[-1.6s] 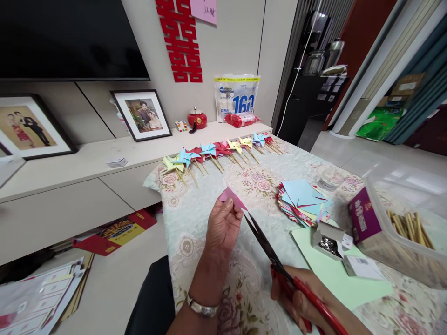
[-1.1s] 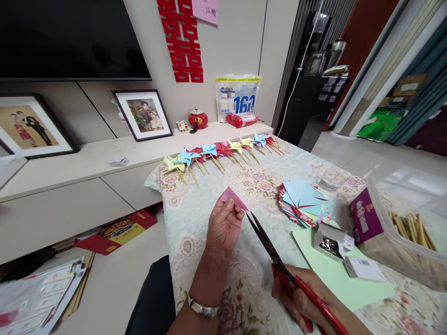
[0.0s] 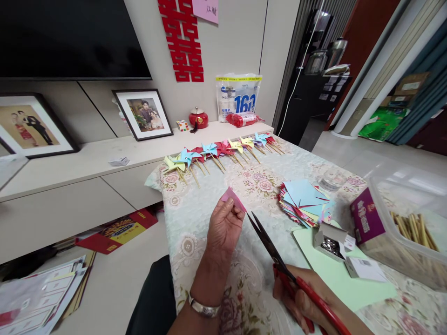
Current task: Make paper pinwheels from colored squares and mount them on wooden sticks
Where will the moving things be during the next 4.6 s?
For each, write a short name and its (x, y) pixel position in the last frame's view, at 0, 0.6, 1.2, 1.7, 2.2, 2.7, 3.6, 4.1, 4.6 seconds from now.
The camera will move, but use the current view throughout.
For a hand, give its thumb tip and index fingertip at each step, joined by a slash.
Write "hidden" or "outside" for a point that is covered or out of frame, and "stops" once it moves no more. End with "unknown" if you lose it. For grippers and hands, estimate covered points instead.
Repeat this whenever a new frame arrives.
red-handled scissors: (287, 273) (288, 272) (291, 270) (291, 270) (289, 271) (287, 273) (293, 269) (292, 267) (286, 248)
pink paper square: (233, 197) (238, 200) (245, 203) (244, 202) (235, 197) (236, 198) (247, 203) (247, 203) (238, 198)
left hand: (235, 199)/(228, 192) (242, 201)/(236, 191) (248, 204)/(243, 193) (247, 204)/(242, 193) (237, 200)/(230, 197) (239, 200)/(233, 194) (248, 203)/(241, 193) (249, 202)/(241, 194) (241, 199)/(237, 196)
right hand: (295, 289)/(283, 308) (298, 289)/(281, 307) (301, 286)/(283, 305) (299, 285)/(282, 303) (301, 294)/(278, 299) (294, 289)/(281, 304) (300, 281)/(276, 296) (305, 280)/(277, 294) (277, 257)/(272, 266)

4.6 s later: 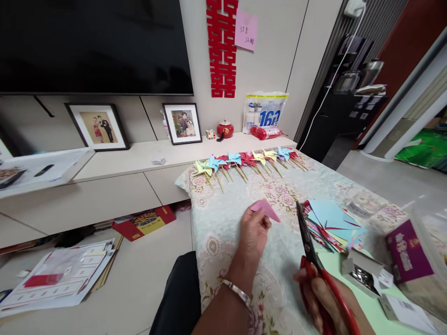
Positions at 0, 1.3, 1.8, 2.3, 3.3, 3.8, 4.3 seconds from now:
red-handled scissors: (315, 265) (239, 233) stops
pink paper square: (265, 208) (292, 230) (300, 230) (302, 231) (296, 235) (294, 236) (303, 234)
left hand: (269, 209)/(263, 207) (294, 229)/(286, 222) (303, 231)/(293, 216) (304, 232)/(297, 222) (296, 236)/(289, 225) (289, 236)/(288, 230) (292, 230)/(287, 228)
right hand: (304, 273)/(295, 282) (308, 222)/(299, 223) (305, 227)/(298, 224) (305, 225)/(293, 226) (308, 221)/(287, 226) (298, 237)/(284, 231) (311, 223)/(292, 229)

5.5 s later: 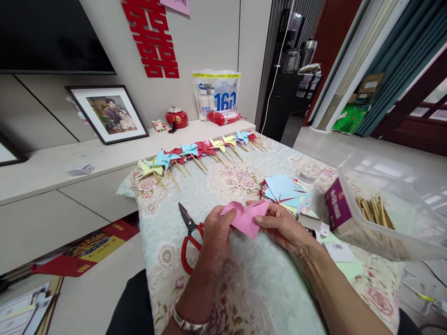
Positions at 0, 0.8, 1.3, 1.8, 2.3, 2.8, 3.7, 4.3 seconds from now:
pink paper square: (246, 217) (254, 225) (244, 212) (243, 210) (243, 208) (246, 209) (241, 214) (234, 211)
left hand: (239, 209)/(234, 212) (255, 222)/(255, 214) (246, 211)/(244, 202) (247, 211)/(244, 205) (244, 206)/(243, 201) (243, 212)/(242, 208) (242, 211)/(240, 209) (236, 208)/(234, 207)
right hand: (254, 219)/(249, 205) (252, 219)/(251, 211) (253, 216)/(252, 196) (251, 211)/(256, 191) (254, 208)/(259, 186) (259, 206)/(263, 183) (254, 212)/(255, 189) (248, 222)/(239, 223)

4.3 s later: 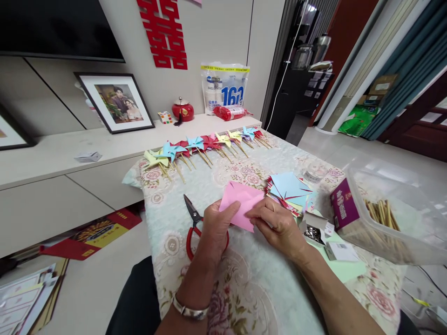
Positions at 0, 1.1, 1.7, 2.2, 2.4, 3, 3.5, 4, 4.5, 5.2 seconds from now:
pink paper square: (241, 205) (245, 203) (248, 205) (248, 204) (248, 204) (249, 205) (260, 222) (261, 229) (262, 214) (256, 211)
left hand: (243, 203)/(240, 201) (248, 206)/(247, 209) (252, 208)/(249, 214) (254, 208)/(251, 211) (254, 210)/(251, 210) (251, 209)/(248, 211) (258, 222)/(255, 216) (256, 229)/(254, 223) (259, 211)/(255, 202) (261, 216)/(256, 206)
right hand: (254, 217)/(245, 217) (251, 217)/(254, 222) (252, 216)/(258, 222) (253, 215)/(259, 221) (253, 215)/(260, 221) (259, 209)/(264, 217) (266, 212)/(262, 191) (263, 232)/(255, 195) (264, 215)/(265, 185) (257, 212)/(262, 187)

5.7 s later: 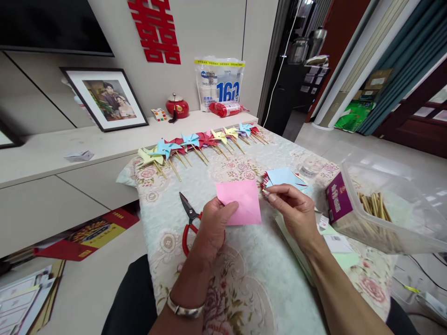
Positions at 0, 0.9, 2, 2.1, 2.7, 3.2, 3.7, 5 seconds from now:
pink paper square: (239, 202) (238, 202) (243, 203) (243, 203) (244, 204) (244, 205) (244, 205) (256, 228)
left hand: (240, 203)/(239, 199) (240, 205)/(239, 202) (248, 210)/(246, 208) (249, 210)/(246, 208) (250, 211)/(247, 209) (250, 212)/(248, 211) (249, 213)/(246, 214) (250, 237)/(253, 237)
right hand: (268, 196)/(267, 190) (253, 215)/(244, 214) (253, 212)/(256, 220) (254, 212)/(257, 220) (255, 213)/(258, 220) (253, 212)/(256, 219) (251, 212)/(256, 221) (260, 233)/(245, 196)

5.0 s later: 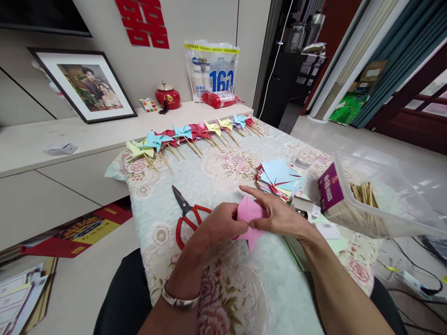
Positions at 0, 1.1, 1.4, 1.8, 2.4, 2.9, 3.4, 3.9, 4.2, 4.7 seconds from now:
pink paper square: (249, 219) (246, 199) (243, 200) (233, 195) (234, 198) (237, 200) (237, 202) (238, 202) (238, 202) (245, 209)
left hand: (244, 227)/(247, 227) (252, 200)/(251, 193) (245, 200)/(247, 196) (233, 195)/(235, 192) (240, 199)/(238, 199) (245, 202)/(242, 202) (246, 202)/(242, 203) (247, 204)/(243, 204) (247, 205)/(243, 206) (245, 212)/(244, 212)
right hand: (253, 223)/(239, 187) (247, 197)/(251, 176) (247, 195)/(250, 177) (254, 196)/(249, 195) (244, 208)/(245, 212) (246, 207)/(250, 212) (246, 207)/(251, 213) (247, 207)/(251, 213) (245, 208)/(250, 214) (257, 197)/(254, 172)

